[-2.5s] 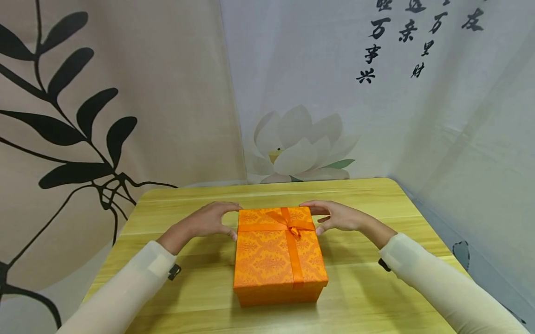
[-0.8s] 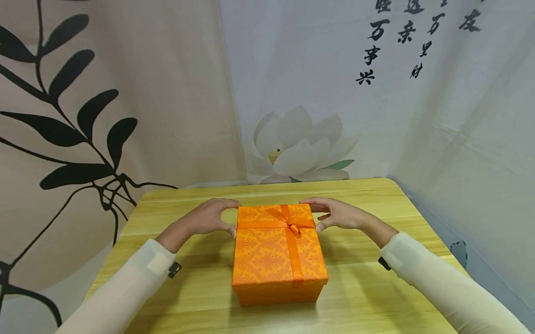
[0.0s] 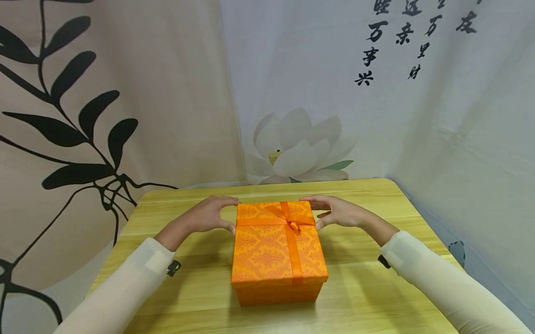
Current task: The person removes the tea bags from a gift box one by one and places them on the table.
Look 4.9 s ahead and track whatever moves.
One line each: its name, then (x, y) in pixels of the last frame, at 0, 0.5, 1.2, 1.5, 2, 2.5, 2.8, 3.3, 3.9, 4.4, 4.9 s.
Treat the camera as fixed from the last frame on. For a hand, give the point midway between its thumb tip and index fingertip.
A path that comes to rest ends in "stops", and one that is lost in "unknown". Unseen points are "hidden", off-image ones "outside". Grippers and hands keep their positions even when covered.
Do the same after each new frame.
orange gift box lid with ribbon: (278, 241) (276, 239) (273, 236) (269, 237) (265, 235) (260, 232) (259, 229) (259, 226) (251, 224) (245, 220) (236, 218)
right hand: (301, 212) (300, 210) (297, 208) (294, 206) (288, 204) (284, 202) (285, 202) (286, 202) (283, 198) (279, 195) (272, 192)

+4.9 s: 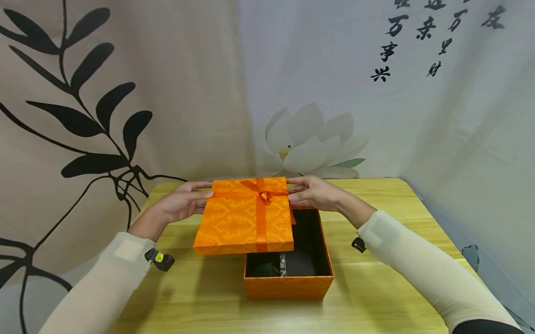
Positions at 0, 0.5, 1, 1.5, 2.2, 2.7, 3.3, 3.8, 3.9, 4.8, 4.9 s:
orange gift box lid with ribbon: (247, 213) (240, 212) (231, 214) (218, 213) (205, 209) (193, 209) (187, 215) (180, 223) (180, 225) (183, 236) (183, 238)
left hand: (210, 188) (203, 191) (193, 195) (182, 196) (170, 192) (160, 192) (155, 197) (152, 204) (151, 205) (155, 217) (155, 218)
right hand: (283, 188) (275, 189) (267, 183) (257, 181) (245, 176) (232, 177) (223, 182) (215, 191) (213, 192) (207, 199) (207, 199)

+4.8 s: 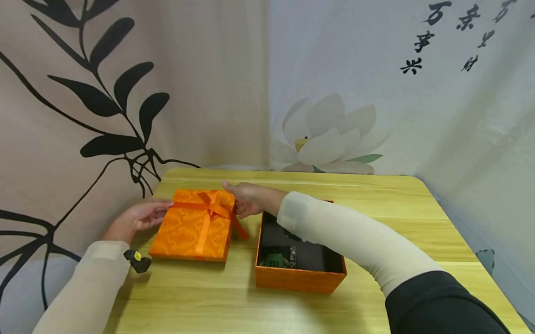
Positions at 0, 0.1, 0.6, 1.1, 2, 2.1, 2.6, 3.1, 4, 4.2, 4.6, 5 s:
left hand: (169, 204) (170, 205) (156, 194) (153, 194) (153, 194) (152, 194) (151, 193) (154, 187) (172, 178) (177, 177) (182, 176) (188, 177)

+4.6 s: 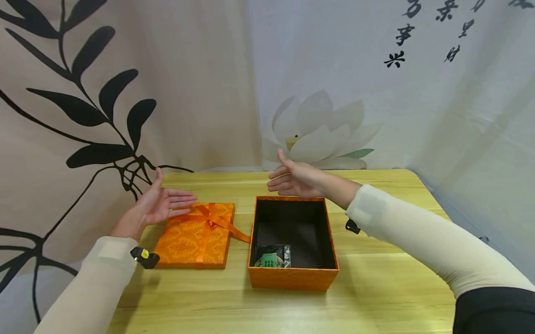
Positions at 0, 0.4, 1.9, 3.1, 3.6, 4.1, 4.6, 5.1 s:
left hand: (173, 181) (179, 181) (212, 176) (239, 181) (246, 186) (252, 199) stops
right hand: (268, 165) (280, 162) (322, 162) (326, 168) unknown

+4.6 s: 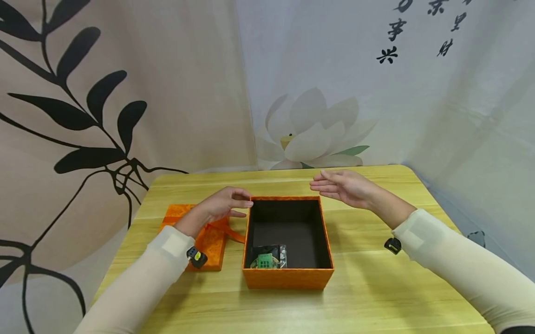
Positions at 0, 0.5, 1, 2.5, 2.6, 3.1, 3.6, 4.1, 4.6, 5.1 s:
green-labeled tea bag packet: (267, 258) (267, 258) (267, 258) (267, 258) (267, 258) (267, 258) (267, 259) (266, 259) (266, 258) (274, 246)
right hand: (313, 174) (305, 187) (286, 215) (273, 234) (273, 234) (269, 235) (264, 242) (265, 247) (266, 244) (275, 227)

